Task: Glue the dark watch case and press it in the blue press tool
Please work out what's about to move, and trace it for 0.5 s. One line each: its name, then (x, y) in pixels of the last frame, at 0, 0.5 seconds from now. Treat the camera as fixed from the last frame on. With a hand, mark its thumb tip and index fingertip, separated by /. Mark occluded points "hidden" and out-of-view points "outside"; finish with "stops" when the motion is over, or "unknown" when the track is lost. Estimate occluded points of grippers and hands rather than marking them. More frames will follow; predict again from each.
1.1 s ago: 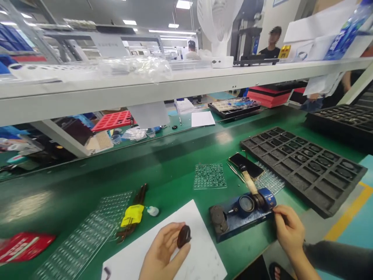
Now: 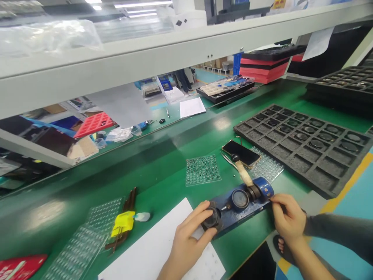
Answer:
right hand: (275, 200)/(271, 203) (239, 159)/(235, 146)

